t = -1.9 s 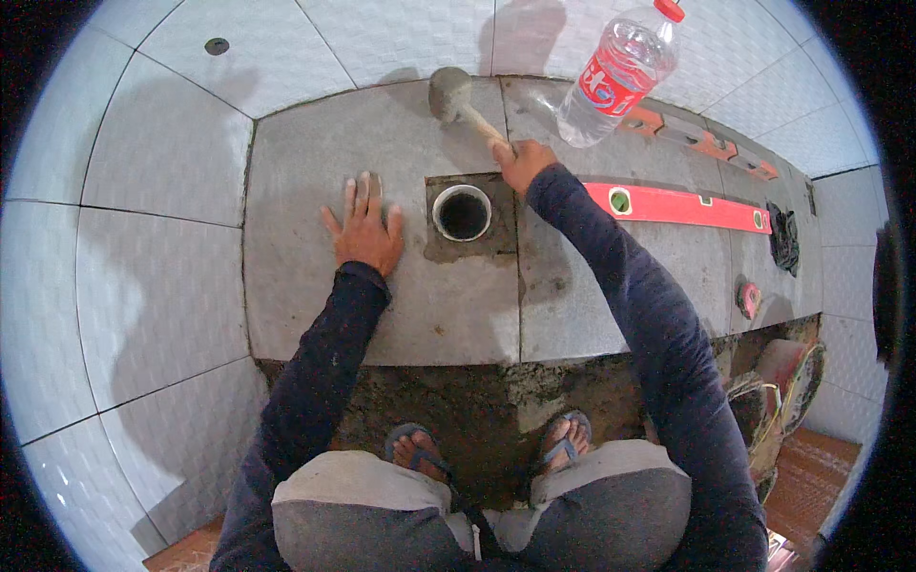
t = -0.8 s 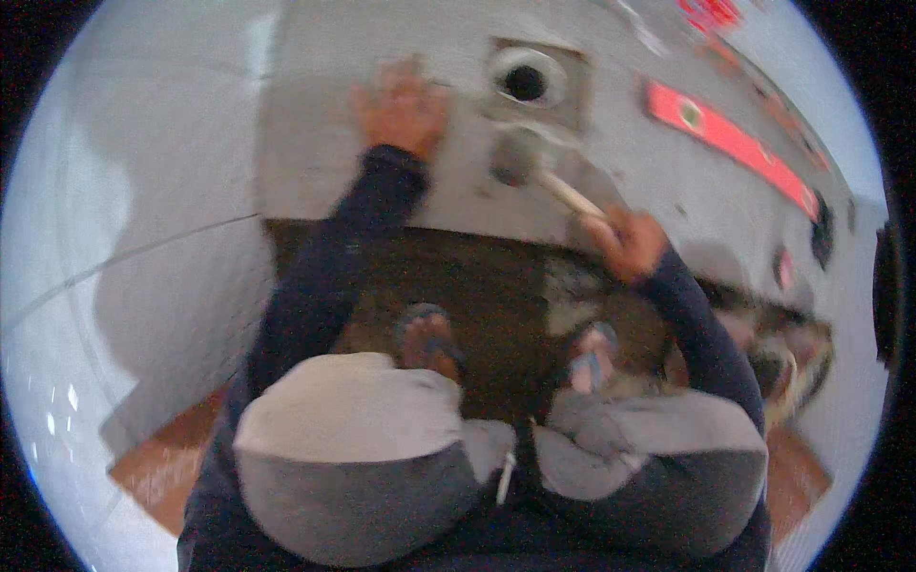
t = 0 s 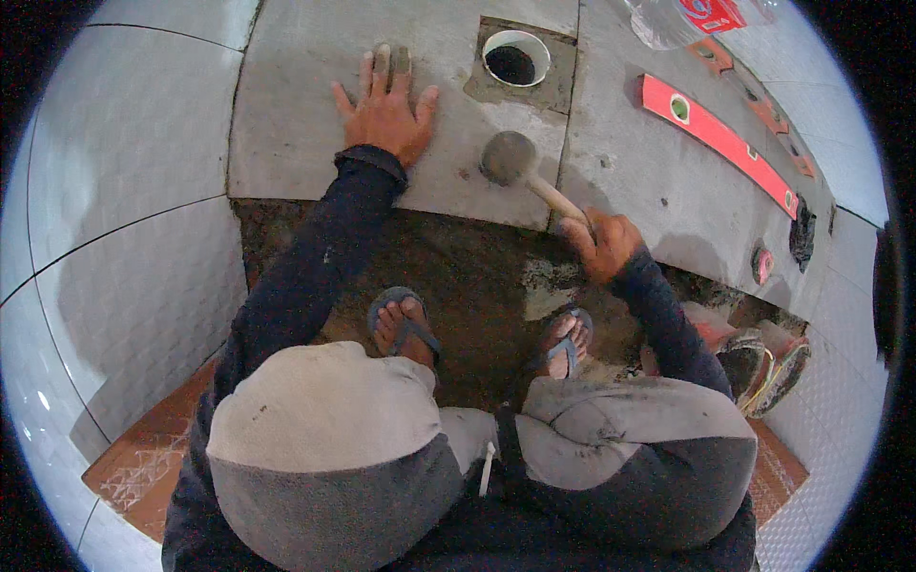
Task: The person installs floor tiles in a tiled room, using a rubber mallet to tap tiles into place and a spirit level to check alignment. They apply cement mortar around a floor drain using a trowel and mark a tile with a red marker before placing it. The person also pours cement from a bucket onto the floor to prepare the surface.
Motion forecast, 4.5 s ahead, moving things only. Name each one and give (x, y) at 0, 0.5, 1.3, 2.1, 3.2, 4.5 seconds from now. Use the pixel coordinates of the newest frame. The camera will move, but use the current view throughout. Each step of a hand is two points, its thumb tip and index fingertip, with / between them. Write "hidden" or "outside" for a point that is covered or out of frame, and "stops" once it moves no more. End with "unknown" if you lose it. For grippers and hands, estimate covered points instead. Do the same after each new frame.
rubber mallet with wooden handle: (535, 180) (536, 175) (614, 163) (543, 192) (541, 322) (541, 322)
red spirit level: (727, 143) (727, 143) (727, 143) (727, 143) (720, 145) (308, 49)
left hand: (430, 96)/(399, 58) (435, 93)/(404, 55) (471, 118)/(450, 74) (444, 119)/(426, 74) (473, 224)/(481, 208) (321, 107)/(288, 116)
right hand: (568, 226)/(586, 226) (576, 225)/(591, 231) (623, 231)/(614, 240) (581, 254)/(590, 257) (741, 180)/(748, 143) (530, 268)/(508, 226)

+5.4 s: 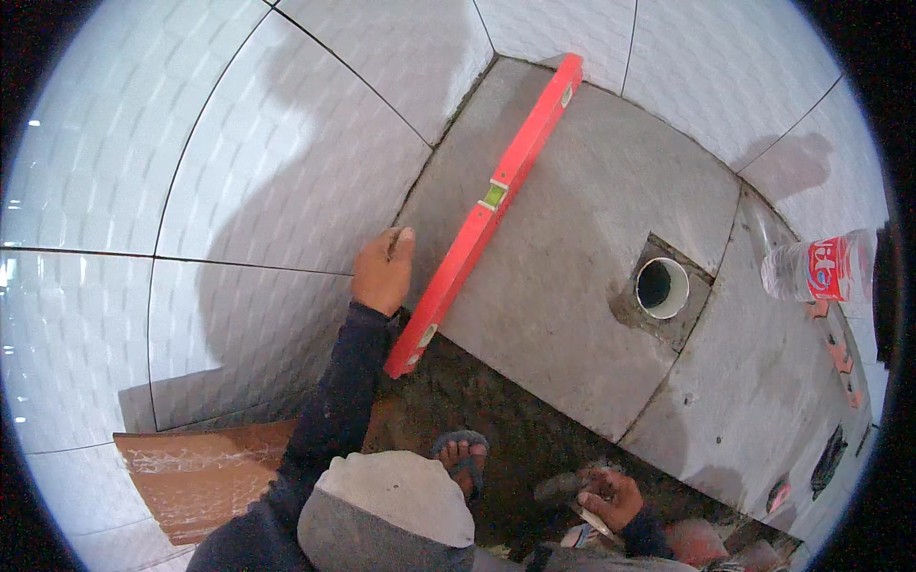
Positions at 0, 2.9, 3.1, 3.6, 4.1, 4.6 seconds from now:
red spirit level: (492, 203) (497, 194) (491, 196) (633, 231) (662, 189) (663, 189)
left hand: (408, 232)/(402, 233) (499, 223)/(471, 195) (492, 220)/(474, 194) (608, 244)/(618, 194) (644, 186)/(664, 165) (607, 160)/(640, 114)

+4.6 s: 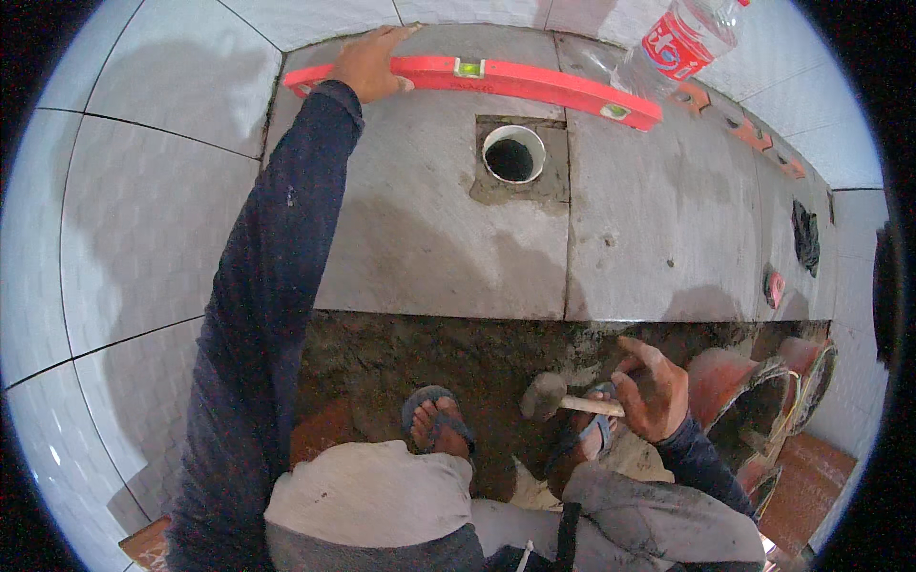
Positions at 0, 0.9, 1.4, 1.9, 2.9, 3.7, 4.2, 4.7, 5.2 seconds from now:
rubber mallet with wooden handle: (567, 402) (567, 402) (563, 400) (558, 407) (540, 49) (520, 33) (639, 112) (616, 127) (668, 220)
red spirit level: (469, 74) (232, 6) (221, 8) (224, 19) stops
left hand: (408, 81)/(418, 27) outside (244, 17)/(234, 24) (562, 80)/(561, 57) unknown
right hand: (622, 377)/(627, 339) (605, 393)/(614, 369) (594, 417)/(599, 398) (583, 429)/(585, 409) (563, 105)/(566, 82) (548, 83)/(550, 73) (646, 181)/(653, 179) (638, 178)/(638, 173) (667, 278)/(659, 276)

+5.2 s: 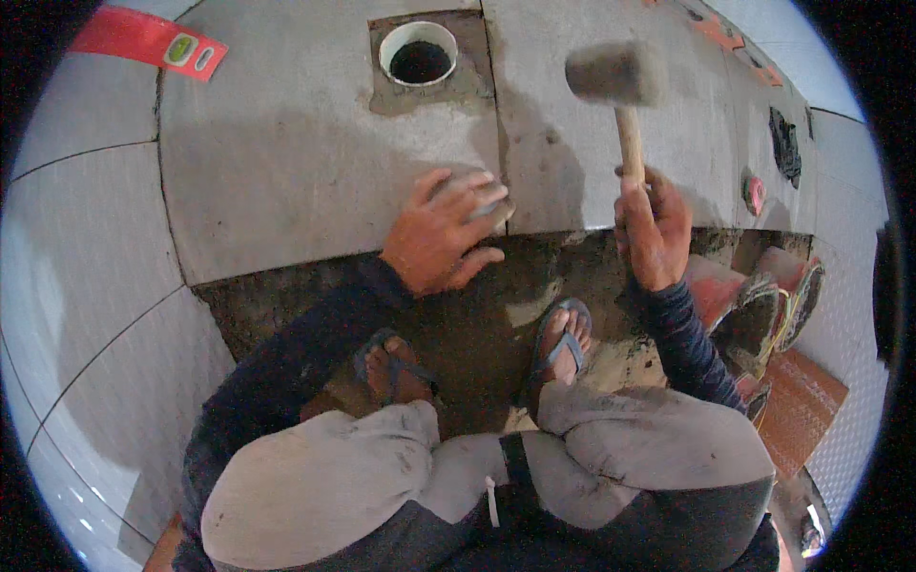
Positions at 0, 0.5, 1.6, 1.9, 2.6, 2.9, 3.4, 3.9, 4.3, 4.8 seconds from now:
rubber mallet with wooden handle: (624, 109) (629, 322) hidden hidden hidden hidden hidden hidden hidden hidden
metal mortar trowel: (742, 361) (742, 361) (682, 322) (637, 296) (276, 316) (289, 288) (254, 304) (353, 282) (288, 284) (270, 306)
left hand: (484, 239)/(495, 215) (463, 229)/(466, 208) outside outside outside outside outside outside outside outside
right hand: (630, 179)/(621, 177) (618, 332)/(626, 319) (800, 382)/(800, 366) (591, 291)/(591, 283) (307, 329)/(331, 311) (341, 307)/(352, 277) (306, 315)/(317, 290) (366, 357)/(381, 332) (348, 313)/(363, 288) (310, 313)/(323, 288)

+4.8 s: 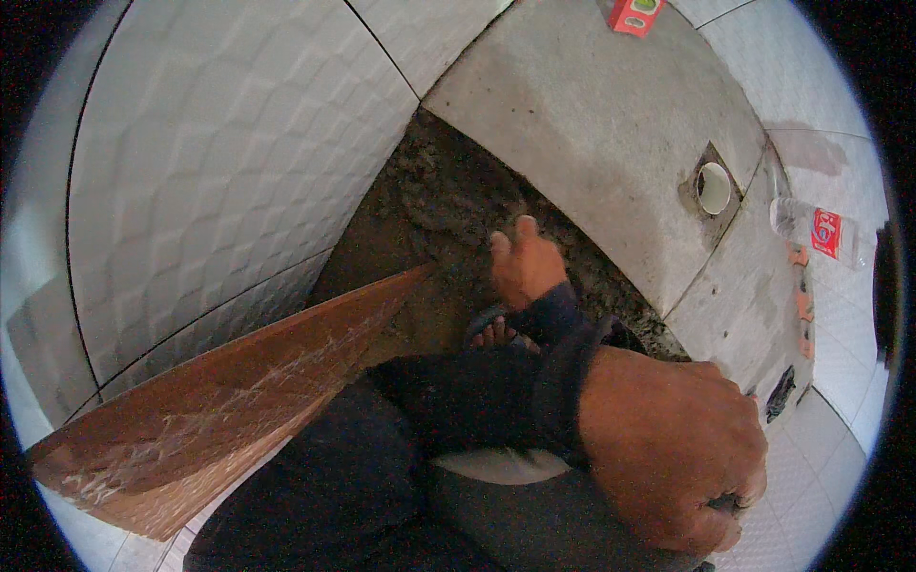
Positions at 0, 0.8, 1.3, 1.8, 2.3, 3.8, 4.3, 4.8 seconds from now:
metal mortar trowel: (512, 204) (497, 189) (482, 171) (533, 227) (611, 289) (671, 377) (647, 368) (683, 408)
left hand: (704, 537)/(691, 497) (709, 561)/(706, 533) (710, 552)/(700, 527) (683, 551)/(700, 511) (709, 536)/(676, 495) (733, 515)/(684, 488) (744, 470)/(697, 467) (650, 311)/(659, 302)
right hand: (499, 237)/(521, 230) (487, 254)/(510, 243) (473, 220)/(495, 215) (503, 234)/(522, 229) (616, 337)/(628, 332) (679, 417)/(688, 407) (648, 407)/(661, 396) (687, 457)/(694, 453)

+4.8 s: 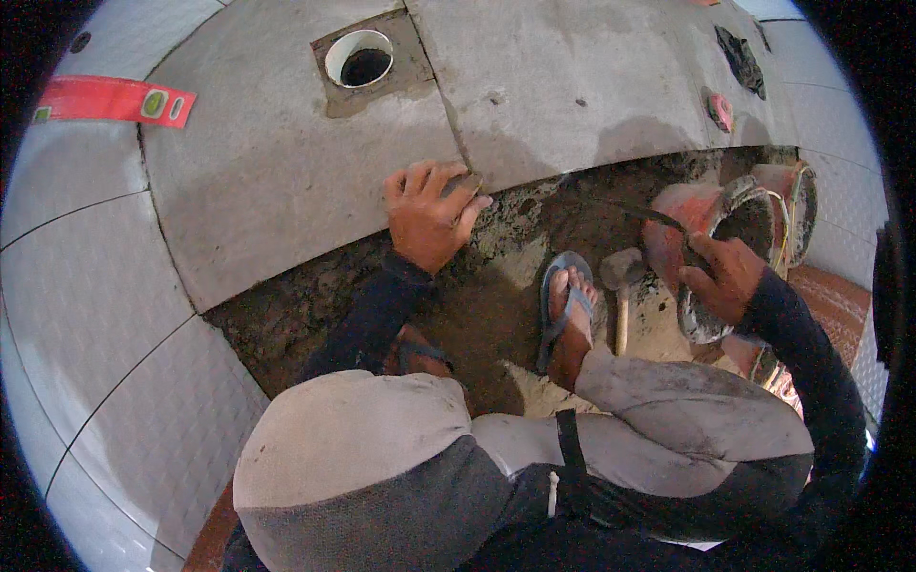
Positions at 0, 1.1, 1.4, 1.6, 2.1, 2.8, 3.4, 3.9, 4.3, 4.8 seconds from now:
rubber mallet with wooden handle: (623, 290) (623, 290) (623, 290) (623, 290) (629, 283) (588, 273) (564, 223) (550, 244) (564, 234) (558, 271)
metal mortar trowel: (651, 216) (726, 294) stops
left hand: (478, 204)/(472, 189) (482, 225)/(480, 198) (383, 156)/(361, 139) (380, 156)/(359, 138) (374, 145)/(354, 123) (383, 112)/(373, 99) (384, 99)/(376, 92) (386, 103)/(378, 95) (386, 106)/(378, 97) (478, 208)/(466, 177)
right hand: (694, 275)/(702, 258) (735, 292)/(737, 281) (630, 294)/(643, 286) (617, 318)/(624, 299) (615, 280)/(626, 277) (621, 310)/(617, 292) (606, 227)/(615, 217) (594, 251)/(595, 237) (601, 233)/(605, 219) (590, 283)/(591, 272)

